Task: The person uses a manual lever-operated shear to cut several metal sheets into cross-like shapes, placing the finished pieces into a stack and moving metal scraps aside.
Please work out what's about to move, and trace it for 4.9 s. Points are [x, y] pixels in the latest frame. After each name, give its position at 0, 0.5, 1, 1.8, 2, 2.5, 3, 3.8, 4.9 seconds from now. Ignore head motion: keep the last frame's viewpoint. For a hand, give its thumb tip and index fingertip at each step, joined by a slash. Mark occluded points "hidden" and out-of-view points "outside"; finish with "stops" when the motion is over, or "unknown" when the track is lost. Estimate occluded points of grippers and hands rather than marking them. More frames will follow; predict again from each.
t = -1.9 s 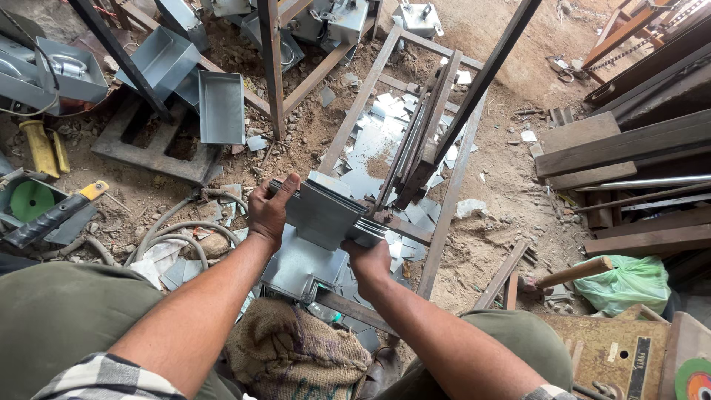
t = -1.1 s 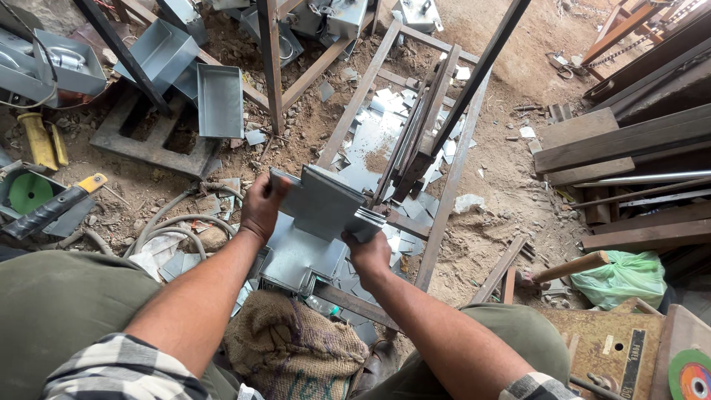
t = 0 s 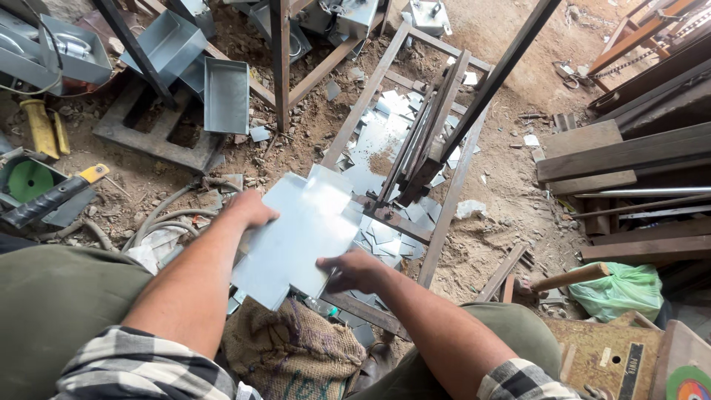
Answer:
stack of cross-shaped metal sheets: [300, 236] [305, 231] [308, 228] [311, 225] stops
left hand: [277, 217]/[262, 208] [284, 211]/[261, 203] [291, 208]/[275, 201] [303, 226]/[290, 209] [302, 227]/[289, 211] [303, 229]/[291, 211] [304, 230]/[293, 213] stops
right hand: [319, 260]/[324, 268] [325, 253]/[334, 260] [331, 247]/[342, 252] [302, 270]/[305, 246] [306, 273]/[308, 250] [305, 277]/[305, 254] stops

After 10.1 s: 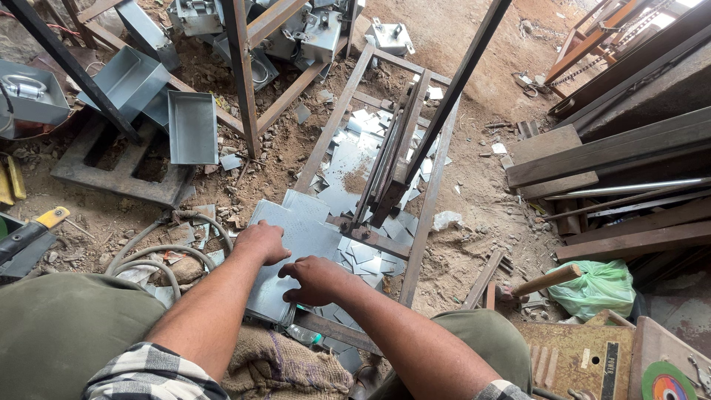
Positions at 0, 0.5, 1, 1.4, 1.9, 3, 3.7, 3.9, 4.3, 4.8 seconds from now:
left hand: [289, 256]/[276, 237] [287, 254]/[275, 235] [325, 193]/[311, 169] [518, 68]/outside [533, 19]/[516, 26] [488, 59]/[478, 62] [495, 60]/[488, 71] [488, 63]/[487, 64] [491, 59]/[485, 56] [486, 55]/[497, 45]
right hand: [287, 300]/[283, 277] [288, 299]/[283, 276] [350, 304]/[353, 293] [504, 156]/[494, 155] [435, 158]/[432, 155] [382, 194]/[413, 193] [380, 201]/[404, 199] [382, 201]/[402, 199] [383, 201]/[397, 200] [391, 184]/[400, 185]

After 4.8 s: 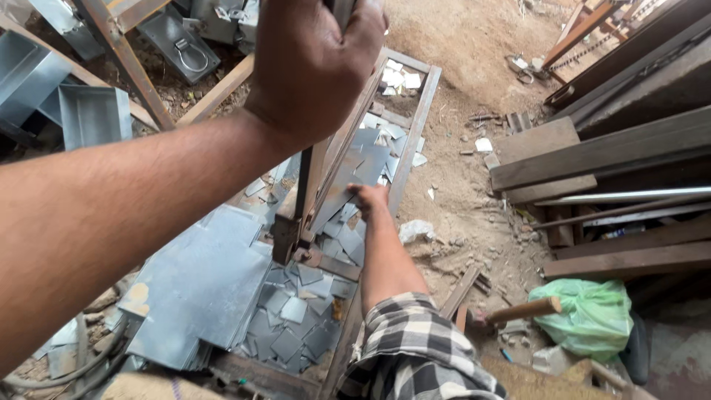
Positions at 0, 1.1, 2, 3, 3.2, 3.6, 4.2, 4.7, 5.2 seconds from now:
brown-stained cross-shaped metal sheets: [353, 178] [458, 211] [505, 282] [245, 350] [220, 319] [190, 274] [196, 280] [217, 271] [202, 273]
left hand: [354, 7]/outside outside [224, 280]/[233, 254] [202, 331]/[192, 326] [185, 285]/[163, 272] [127, 215]/[125, 226] [142, 225]/[132, 233] [187, 239]/[161, 216] [214, 226]/[196, 237]
right hand: [349, 185]/[362, 186] [474, 223]/[496, 211] [542, 288]/[552, 269] [288, 352]/[287, 344] [261, 323]/[264, 316] [256, 303]/[256, 291] [247, 303]/[255, 312] [290, 309]/[302, 313] [408, 314]/[418, 306]

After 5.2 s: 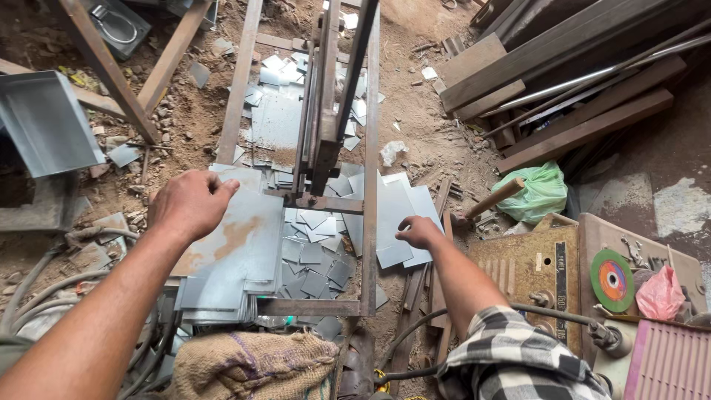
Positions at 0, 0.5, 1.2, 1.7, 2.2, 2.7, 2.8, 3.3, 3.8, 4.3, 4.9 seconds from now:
bunch of grey cross-shaped metal sheets: [394, 220] [394, 220] [390, 224] [385, 222] [383, 228] [377, 233] [385, 233] [440, 196] [389, 183] [388, 187] [388, 231]
left hand: [234, 188]/[217, 204] [220, 212]/[205, 229] [236, 238]/[217, 243] [236, 243]/[222, 243] [244, 251]/[231, 247] [242, 263]/[234, 249] [242, 261]/[236, 246] [238, 266]/[233, 248] [233, 264]/[237, 233] [229, 258]/[222, 241] [215, 235]/[197, 241]
right hand: [398, 234]/[403, 228] [405, 223]/[420, 199] [394, 232]/[430, 198] [396, 226]/[435, 190] [394, 228]/[426, 193] [394, 236]/[417, 212] [399, 236]/[423, 216] [464, 195]/[486, 171] [402, 180]/[416, 155] [397, 179]/[402, 157] [402, 199]/[406, 190]

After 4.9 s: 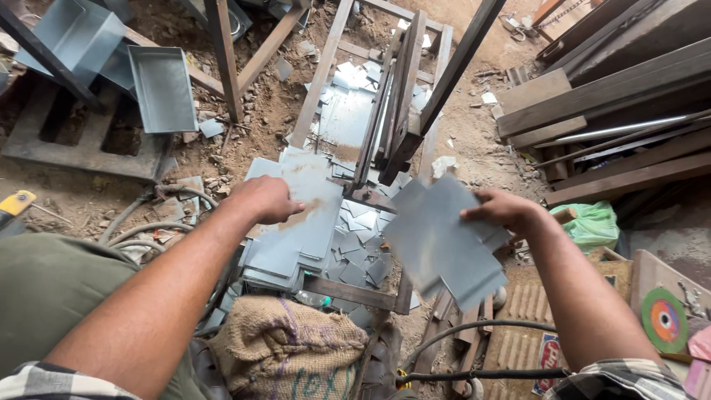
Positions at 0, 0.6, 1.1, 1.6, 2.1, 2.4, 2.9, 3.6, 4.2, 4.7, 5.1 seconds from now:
bunch of grey cross-shaped metal sheets: [447, 239] [299, 231] [293, 207] stops
dusty cross-shaped metal sheets: [344, 122] [344, 122] [344, 122] [344, 122] [344, 122] [344, 122] [383, 134] [383, 138] [375, 138] [381, 132] [405, 132]
left hand: [301, 211]/[282, 214] [275, 119]/[257, 139] [299, 203]/[284, 199] [310, 248]/[292, 221] [310, 258]/[299, 213] [308, 260]/[298, 215] [307, 260]/[294, 221] [305, 264]/[294, 223] [307, 263]/[295, 220] stops
right hand: [465, 211]/[468, 204] [323, 222]/[323, 224] [377, 221]/[386, 223] [389, 184]/[398, 183] [377, 168]/[384, 161] [373, 163]/[390, 156] [364, 158]/[396, 158] [369, 161]/[392, 163] [364, 158]/[376, 165] [376, 144]/[382, 150] [405, 140]/[413, 146]

